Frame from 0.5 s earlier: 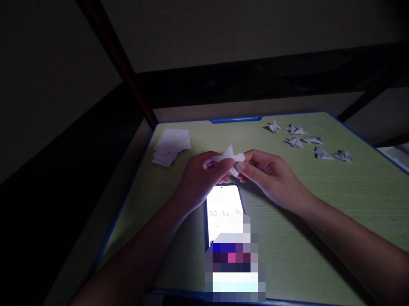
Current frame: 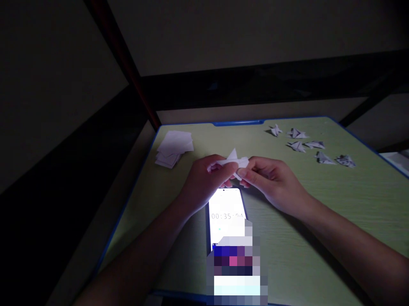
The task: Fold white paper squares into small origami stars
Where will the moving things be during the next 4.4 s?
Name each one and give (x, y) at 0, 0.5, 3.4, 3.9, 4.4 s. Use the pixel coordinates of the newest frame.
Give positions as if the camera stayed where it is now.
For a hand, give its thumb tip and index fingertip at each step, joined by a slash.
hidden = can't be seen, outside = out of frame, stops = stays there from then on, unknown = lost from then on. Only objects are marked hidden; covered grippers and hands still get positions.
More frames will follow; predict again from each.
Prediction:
white origami paper star: (234, 162) (239, 169) (231, 166) (231, 165) (234, 157)
right hand: (236, 174)/(245, 183) (246, 165)/(249, 180) (230, 169)/(239, 180) (231, 170)/(239, 180) (234, 164)/(236, 173)

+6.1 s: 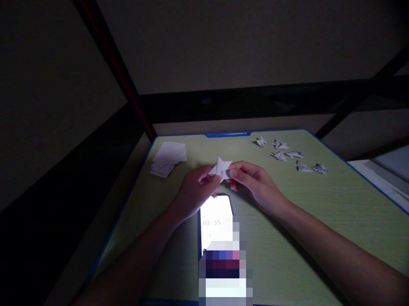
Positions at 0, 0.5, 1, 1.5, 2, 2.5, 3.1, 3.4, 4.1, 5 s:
right hand: (229, 173)/(227, 177) (229, 177)/(226, 166) (227, 177)/(231, 175) (231, 172)/(229, 162) (227, 176)/(229, 183) (227, 175)/(229, 181) (228, 174)/(228, 181) (228, 175)/(229, 179) (228, 173)/(228, 172) (223, 180)/(225, 179)

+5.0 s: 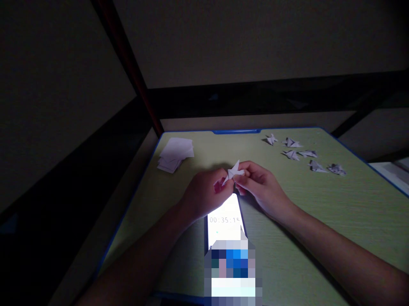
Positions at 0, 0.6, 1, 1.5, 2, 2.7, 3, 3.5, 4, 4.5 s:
left hand: (230, 184)/(222, 192) (231, 184)/(222, 192) (231, 185)/(220, 194) (230, 184)/(220, 192) (228, 185)/(221, 191) (231, 179)/(229, 184) (231, 174)/(230, 180) (214, 161)/(214, 166) (216, 167)/(218, 173) (217, 168)/(218, 175)
right hand: (231, 176)/(233, 175) (232, 179)/(234, 174) (232, 180)/(234, 175) (231, 181)/(233, 171) (229, 181)/(231, 170) (233, 174)/(232, 181) (235, 172)/(239, 181) (268, 157)/(268, 160) (249, 178)/(243, 174) (246, 176)/(241, 174)

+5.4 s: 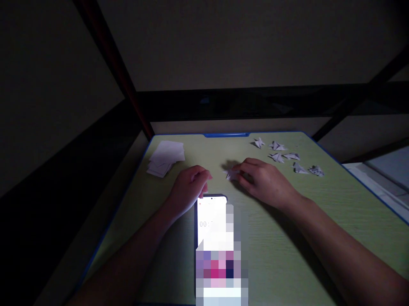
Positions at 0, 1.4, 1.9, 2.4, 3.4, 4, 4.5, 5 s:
white origami paper star: (231, 174) (231, 169) (230, 170) (232, 171) (237, 168) (221, 178) (223, 182) (227, 185)
left hand: (209, 175)/(211, 182) (210, 177)/(212, 184) (209, 175)/(211, 182) (209, 176)/(211, 183) (211, 178)/(208, 188) (217, 181)/(216, 173) (223, 184)/(220, 188) (228, 186)/(224, 193)
right hand: (238, 177)/(233, 174) (236, 181)/(233, 181) (236, 185)/(231, 179) (236, 185)/(231, 182) (244, 168)/(234, 160) (230, 175)/(229, 168) (226, 174)/(227, 180) (227, 175)/(239, 190)

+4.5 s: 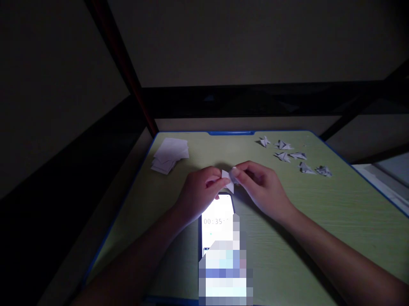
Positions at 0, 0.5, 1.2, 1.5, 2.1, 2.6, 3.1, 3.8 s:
white origami paper star: (228, 179) (232, 182) (235, 186) (236, 186) (235, 186) (237, 184) (237, 188) (233, 186)
left hand: (227, 181)/(225, 185) (233, 184)/(229, 190) (233, 189)/(226, 200) (235, 191)/(224, 199) (235, 189)/(225, 201) (236, 189)/(228, 201) (235, 187)/(231, 196) (228, 185)/(228, 190)
right hand: (231, 172)/(232, 177) (232, 172)/(244, 188) (236, 176)/(247, 192) (235, 175)/(248, 192) (237, 175)/(249, 194) (234, 179)/(249, 194) (238, 179)/(250, 198) (233, 178)/(232, 181)

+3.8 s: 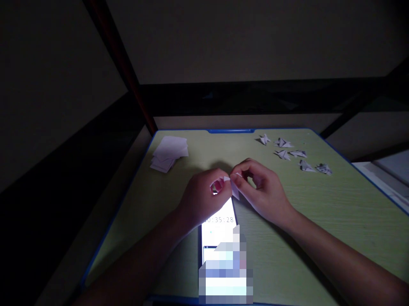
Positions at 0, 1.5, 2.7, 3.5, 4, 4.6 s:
white origami paper star: (233, 184) (230, 185) (230, 181) (231, 174) (227, 171) (229, 170)
left hand: (228, 184)/(227, 189) (223, 181)/(223, 185) (224, 179)/(223, 185) (228, 181)/(226, 187) (224, 177)/(218, 186) (225, 179)/(218, 189)
right hand: (233, 177)/(232, 179) (231, 179)/(231, 180) (235, 173)/(235, 176) (236, 166)/(236, 170) (233, 170)/(235, 175) (233, 168)/(234, 175)

